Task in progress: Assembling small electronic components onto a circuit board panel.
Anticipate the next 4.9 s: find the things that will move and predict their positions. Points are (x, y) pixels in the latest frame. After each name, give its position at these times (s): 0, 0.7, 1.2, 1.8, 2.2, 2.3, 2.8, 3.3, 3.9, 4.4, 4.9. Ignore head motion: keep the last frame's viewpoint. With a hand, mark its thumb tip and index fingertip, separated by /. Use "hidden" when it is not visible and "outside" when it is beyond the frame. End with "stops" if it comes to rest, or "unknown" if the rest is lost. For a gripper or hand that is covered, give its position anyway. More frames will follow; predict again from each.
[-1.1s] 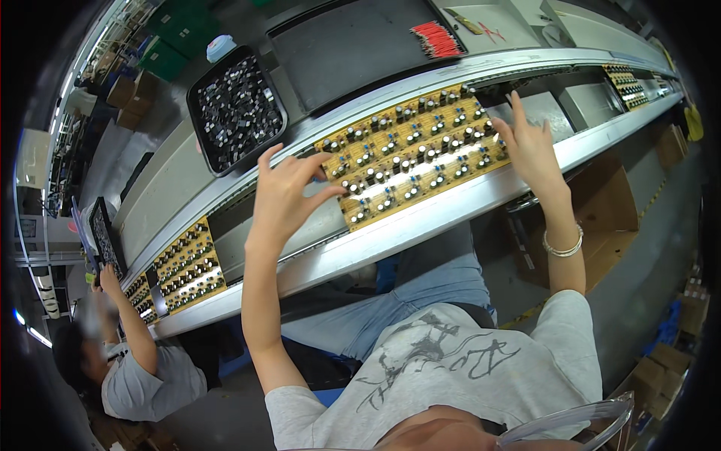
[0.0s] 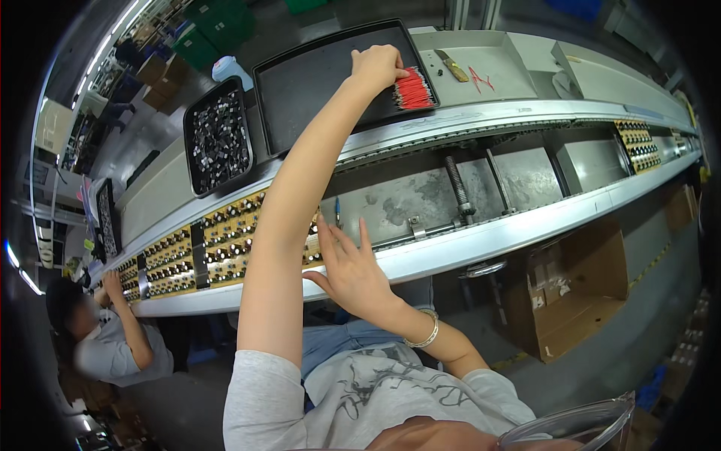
small bunch of red wires: hidden (395, 55) (317, 112) (264, 176) (251, 174) (247, 175) (243, 175) (238, 176) (239, 179) (239, 181) (262, 191)
single red wire: hidden hidden hidden hidden (293, 174) (295, 173) (294, 174) (296, 170) (295, 172) (295, 173) (265, 179)
left hand: (406, 76)/(395, 71) (393, 60)/(387, 61) (315, 121)/(317, 123) (266, 181)/(266, 177) (253, 181)/(258, 180) (248, 181)/(254, 180) (244, 181)/(251, 181) (241, 183)/(247, 182) unknown
right hand: (306, 276)/(324, 219) (309, 273)/(323, 221) (347, 205)/(345, 164) (266, 177)/(269, 171) (307, 164)/(312, 160) (308, 165)/(313, 161) (307, 164)/(311, 161) (309, 165)/(311, 160) (307, 167)/(311, 162) (307, 166)/(314, 165) (281, 190)/(280, 163)

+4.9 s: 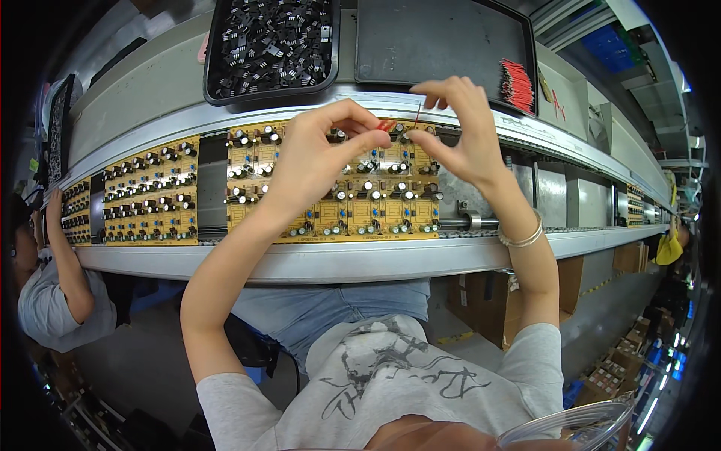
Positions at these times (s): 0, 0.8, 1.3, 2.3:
small bunch of red wires: (383, 125) (356, 99) (355, 101) (332, 87)
single red wire: hidden (396, 116) (392, 121) (373, 108)
left hand: (383, 140)/(378, 136) (358, 112)/(358, 108) (358, 115)/(356, 112) (337, 101)/(337, 100)
right hand: (405, 133)/(419, 101) (409, 113)/(413, 109) (401, 119)/(408, 118) (393, 105)/(397, 101)

